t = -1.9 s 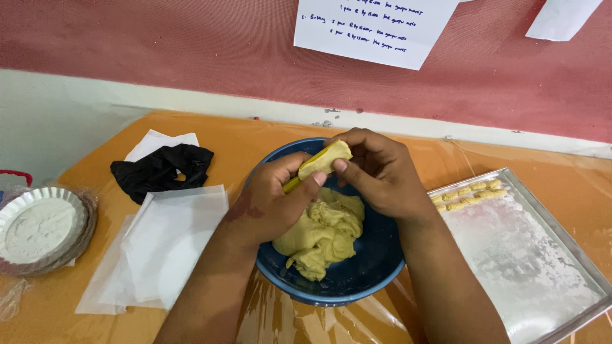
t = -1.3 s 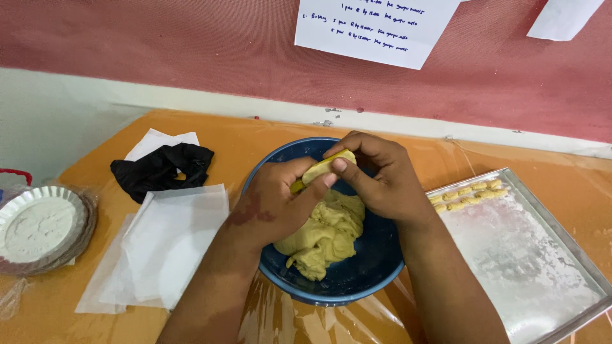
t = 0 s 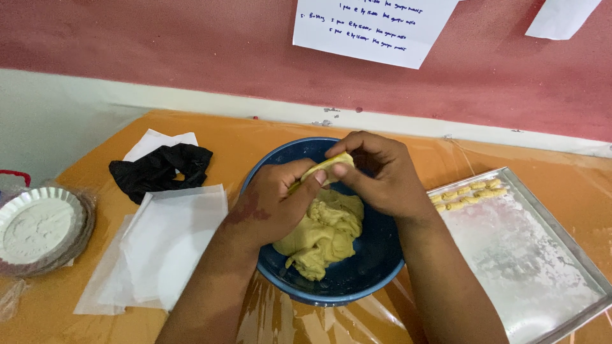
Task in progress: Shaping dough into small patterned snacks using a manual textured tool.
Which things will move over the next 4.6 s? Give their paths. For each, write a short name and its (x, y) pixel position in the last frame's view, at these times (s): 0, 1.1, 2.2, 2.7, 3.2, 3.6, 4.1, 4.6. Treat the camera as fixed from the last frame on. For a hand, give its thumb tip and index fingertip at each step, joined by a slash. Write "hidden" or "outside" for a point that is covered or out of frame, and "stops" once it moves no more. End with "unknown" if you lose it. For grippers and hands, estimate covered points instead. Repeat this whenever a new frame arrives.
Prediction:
left hand: (316, 172)/(317, 194) (318, 173)/(313, 191) (323, 170)/(314, 194) (322, 167)/(315, 189) (319, 171)/(312, 191) (323, 174)/(315, 194) (328, 181)/(321, 203) (329, 187)/(323, 196)
right hand: (333, 167)/(328, 157) (334, 161)/(332, 155) (331, 166)/(329, 162) (350, 151)/(334, 160) (342, 163)/(332, 166) (353, 148)/(339, 155) (371, 135)/(320, 160) (345, 159)/(326, 151)

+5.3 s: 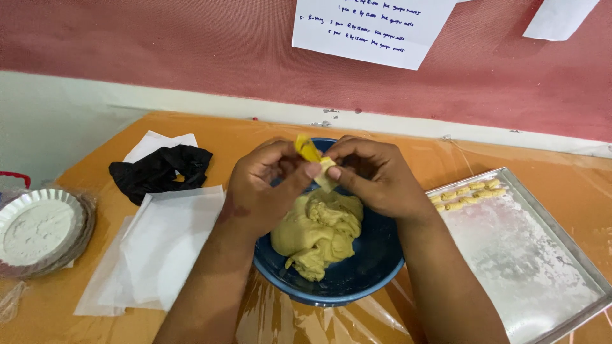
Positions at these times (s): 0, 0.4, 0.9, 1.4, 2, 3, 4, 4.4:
yellow plastic shaping tool: (314, 158) (325, 156) (319, 163) (322, 152) (324, 134) (322, 158) (324, 134) (323, 123)
small flattened dough piece: (326, 175) (328, 179) (323, 186) (329, 179) (329, 159) (326, 179) (327, 158) (325, 149)
left hand: (319, 164)/(312, 160) (319, 167)/(319, 161) (316, 173)/(317, 167) (321, 173)/(317, 157) (321, 176)/(322, 183) (317, 171)/(316, 170) (319, 171)/(316, 172) (317, 176)/(315, 178)
right hand: (327, 172)/(323, 163) (330, 166)/(328, 160) (332, 168)/(328, 173) (337, 154)/(328, 163) (340, 156)/(330, 151) (330, 169)/(328, 171) (331, 157)/(330, 165) (331, 165)/(330, 166)

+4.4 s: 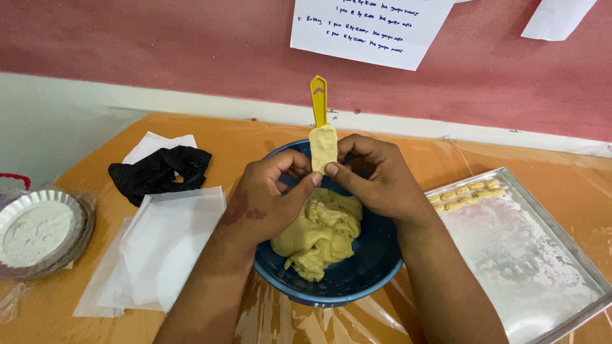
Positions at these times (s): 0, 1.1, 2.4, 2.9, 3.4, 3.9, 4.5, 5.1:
yellow plastic shaping tool: (321, 123) (319, 149) (324, 137) (320, 153) (323, 163) (315, 156) (310, 160) (319, 179)
small flattened dough piece: (323, 149) (324, 174) (327, 160) (321, 173) (323, 186) (319, 178) (329, 173) (340, 177)
left hand: (316, 176)/(314, 178) (320, 172)/(317, 173) (317, 185)/(318, 184) (311, 170)/(311, 163) (315, 174)/(314, 166) (307, 163)/(305, 161) (307, 154)/(306, 154) (310, 183)/(319, 191)
right hand: (330, 165)/(328, 166) (334, 161)/(329, 169) (329, 169)/(324, 164) (318, 179)/(318, 171) (327, 166)/(323, 170) (316, 180)/(309, 157) (321, 175)/(314, 160) (324, 176)/(321, 167)

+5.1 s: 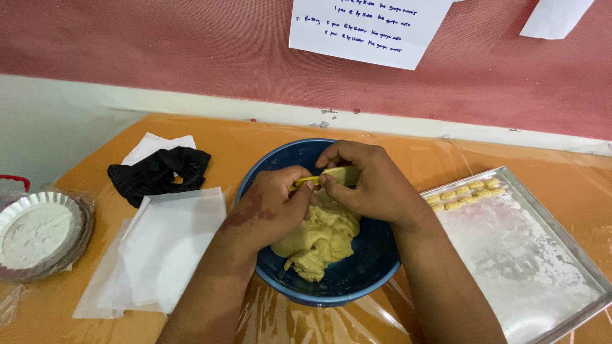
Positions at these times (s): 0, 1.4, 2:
small flattened dough piece: (339, 177) (323, 144) (329, 147)
left hand: (309, 183)/(318, 191) (326, 190)/(326, 191) (329, 195)/(330, 196)
right hand: (322, 176)/(320, 167) (318, 171)/(339, 103) (322, 171)/(344, 105)

